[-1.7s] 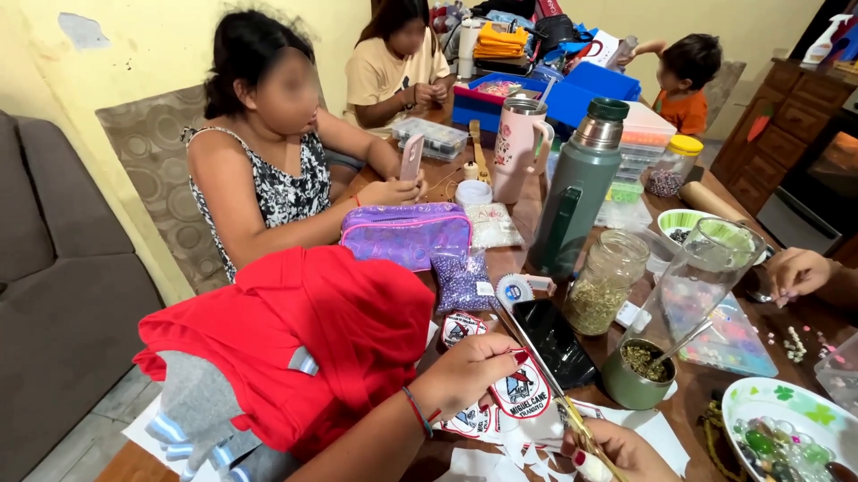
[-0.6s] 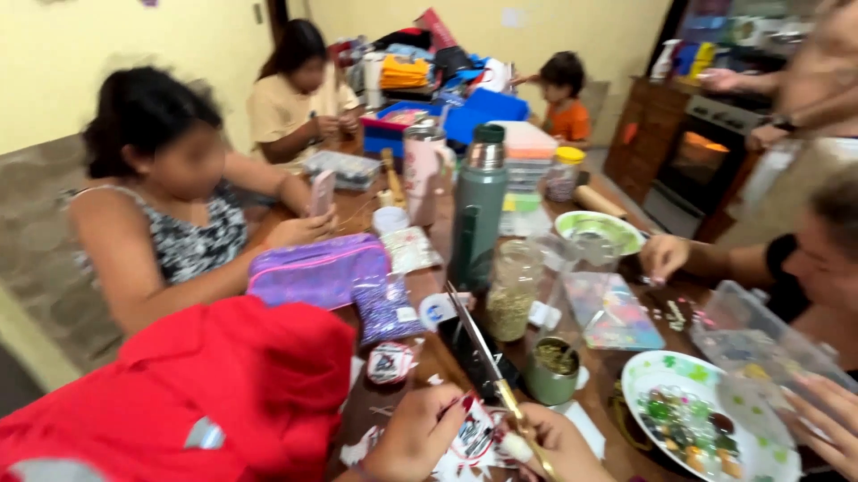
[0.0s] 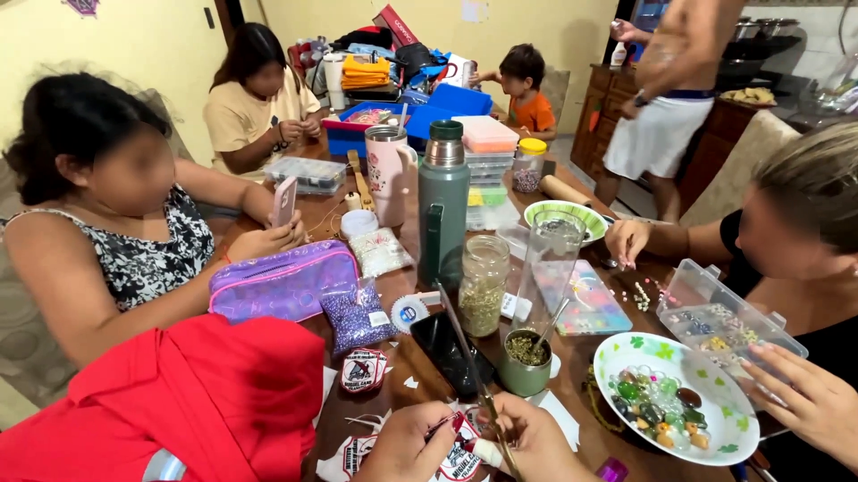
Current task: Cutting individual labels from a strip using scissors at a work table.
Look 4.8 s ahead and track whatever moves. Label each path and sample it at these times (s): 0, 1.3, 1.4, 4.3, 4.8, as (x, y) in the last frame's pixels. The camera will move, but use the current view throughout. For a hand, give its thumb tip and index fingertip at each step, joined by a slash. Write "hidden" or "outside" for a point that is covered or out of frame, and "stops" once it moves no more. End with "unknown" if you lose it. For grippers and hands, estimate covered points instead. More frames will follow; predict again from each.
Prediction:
gold-handled scissors: (488, 402) (514, 396) (514, 396) (479, 392) (473, 391)
red-bordered white emblem label: (459, 451) (460, 452) (460, 453) (369, 358) (400, 381)
left hand: (453, 422)/(431, 438) (471, 431)/(477, 434) (470, 431)/(474, 437) (368, 352)/(377, 341) (396, 361)/(393, 384)
right hand: (472, 444)/(473, 415) (487, 451)/(489, 408) (499, 413)/(499, 406) (494, 440)/(483, 440) (497, 431)/(495, 386)

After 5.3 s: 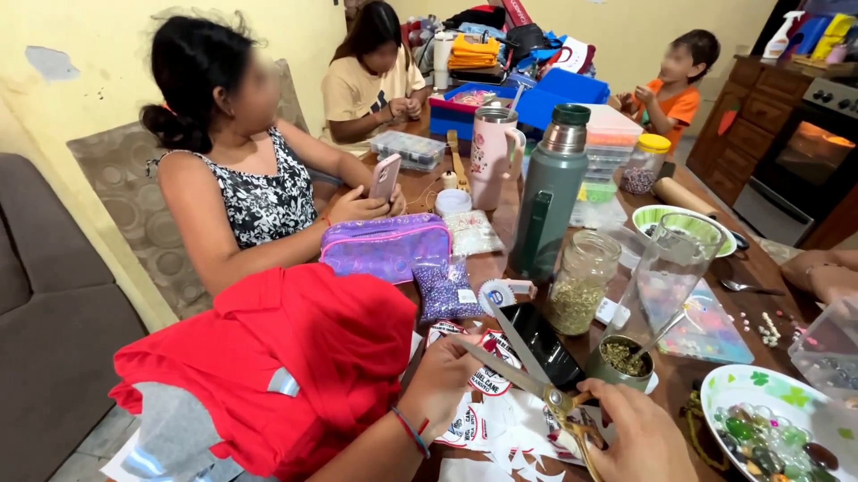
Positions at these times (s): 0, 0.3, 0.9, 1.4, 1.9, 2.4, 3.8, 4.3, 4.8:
red-bordered white emblem label: (492, 366) (495, 365) (498, 366) (496, 353) (477, 328) (485, 330) (533, 386) (534, 387) (511, 371)
left hand: (483, 357)/(484, 363) (483, 361)/(496, 362) (483, 362)/(476, 357) (483, 351)/(493, 328) (466, 331)/(474, 310) (473, 335)/(481, 323) (517, 386)/(542, 378) (511, 392)/(493, 400) (496, 364)/(504, 365)
right hand: (586, 436)/(582, 386) (584, 436)/(580, 391) (594, 438)/(575, 395) (576, 436)/(571, 415) (559, 465)/(548, 447) (566, 459)/(550, 448) (591, 442)/(572, 400) (587, 444)/(574, 401) (568, 436)/(567, 419)

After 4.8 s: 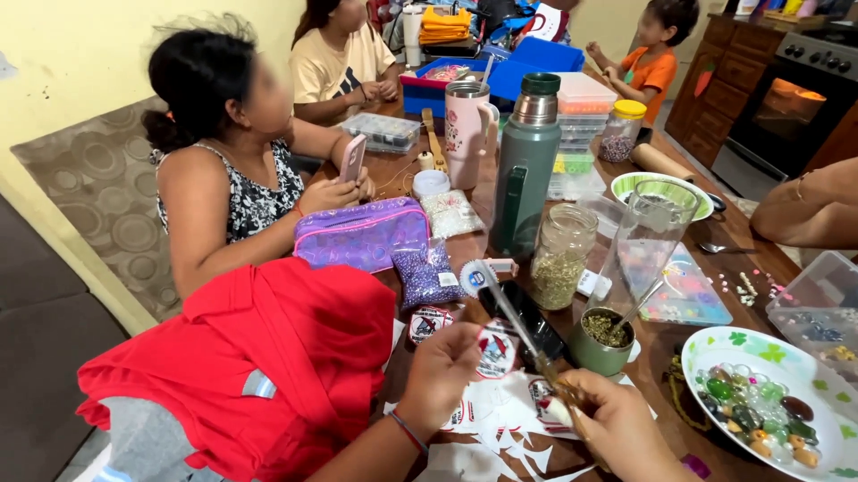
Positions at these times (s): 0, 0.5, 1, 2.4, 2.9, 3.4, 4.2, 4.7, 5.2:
gold-handled scissors: (546, 368) (525, 387) (531, 380) (560, 363) (538, 366) (532, 377) stops
red-bordered white emblem label: (493, 351) (431, 295) (431, 287) (445, 292) (468, 306) (464, 314) stops
left hand: (478, 345)/(486, 345) (415, 298)/(415, 298) (422, 294)/(433, 299) (440, 302)/(445, 308) (456, 317)/(461, 335) (458, 323)/(472, 336) (459, 323)/(470, 331) (457, 334)/(458, 341) (457, 324)/(461, 335)
right hand: (553, 410)/(553, 393) (545, 452)/(533, 437) (556, 413)/(540, 435) (563, 402)/(551, 416) (572, 410)/(556, 370) (566, 414)/(554, 376) (566, 409)/(556, 384) (573, 404)/(570, 371) (570, 405)/(567, 373)

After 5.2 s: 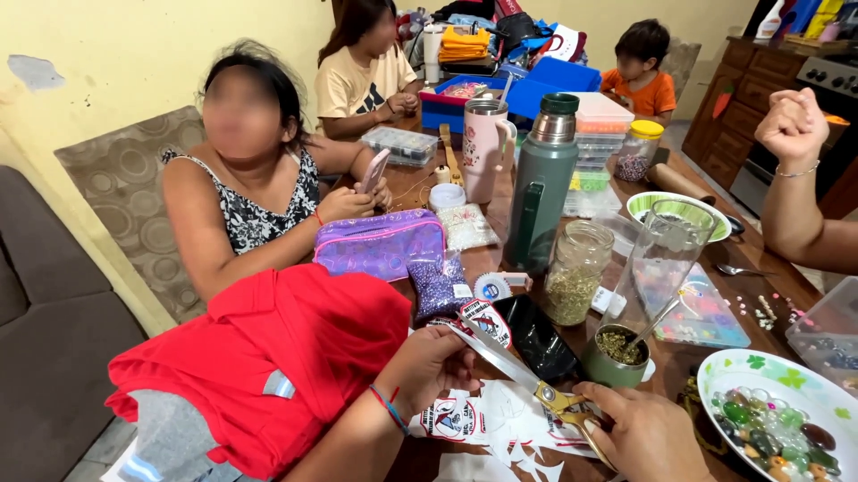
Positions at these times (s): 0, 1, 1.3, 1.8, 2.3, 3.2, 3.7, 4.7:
gold-handled scissors: (547, 395) (543, 389) (547, 389) (545, 388) (544, 389) (512, 413) (491, 429) hidden
red-bordered white emblem label: (484, 325) (509, 347) (505, 355) (510, 360) (516, 367) (495, 370) (501, 378) (505, 383)
left hand: (474, 336)/(478, 348) (485, 363)/(467, 371) (485, 354)/(485, 360) (490, 364)/(507, 336) (496, 367)/(500, 369) (478, 368)/(481, 362) (485, 374)/(487, 374) (492, 376)/(494, 374)
right hand: (584, 423)/(582, 391) (564, 425)/(562, 409) (576, 426)/(571, 394) (584, 427)/(571, 393) (576, 422)/(567, 398) unknown

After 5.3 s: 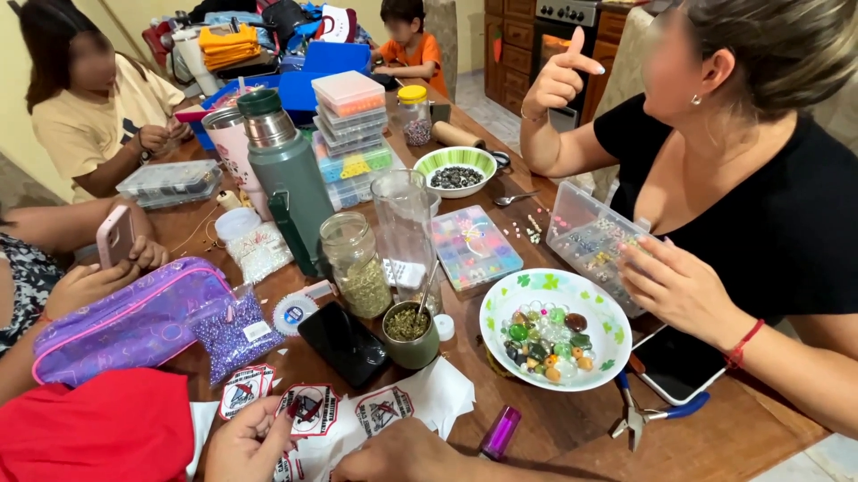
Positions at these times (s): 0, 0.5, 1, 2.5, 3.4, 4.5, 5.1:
gold-handled scissors: hidden hidden hidden (337, 409) (362, 413) (379, 385) (383, 380)
red-bordered white emblem label: (308, 410) (307, 408) (307, 407) (286, 395) (204, 373) (347, 405) (354, 399)
left hand: (288, 414)/(296, 408) (288, 410)/(298, 411) (290, 408)/(295, 403) (268, 402)/(269, 390) (177, 383)/(198, 385) (325, 421)/(328, 446) (320, 438)/(290, 439)
right hand: (342, 479)/(362, 478) (360, 473)/outside outside (345, 446)/(348, 416) (386, 412)/(368, 367) (374, 421)/(371, 386) (372, 419)/(370, 384)

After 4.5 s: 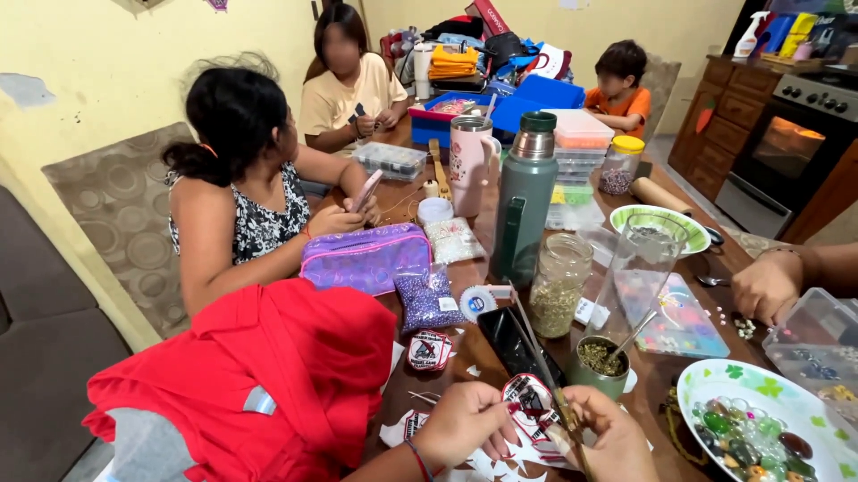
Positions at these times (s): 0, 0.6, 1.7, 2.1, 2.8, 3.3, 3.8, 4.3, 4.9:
gold-handled scissors: (560, 402) (566, 399) (555, 401) (556, 412) (602, 379) (529, 430) (525, 414) (531, 410) (535, 404)
red-bordered white emblem label: (528, 404) (532, 402) (520, 440) (521, 456) (482, 358) (463, 338) (423, 314) (444, 326) (461, 339)
left hand: (509, 408)/(507, 431) (520, 420)/(498, 407) (494, 446)/(498, 445) (511, 448)/(495, 450) (476, 363)/(465, 380) (454, 350)/(455, 358) (418, 327)/(419, 339) (440, 336)/(444, 341) (460, 348)/(459, 340)
right hand: (546, 432)/(552, 398) (546, 428)/(551, 396) (543, 437)/(542, 409) (541, 439)/(542, 412) (578, 418)/(566, 412) (549, 451)/(548, 437) (560, 446)/(550, 424) (573, 441)/(556, 422) (578, 438)/(569, 413)

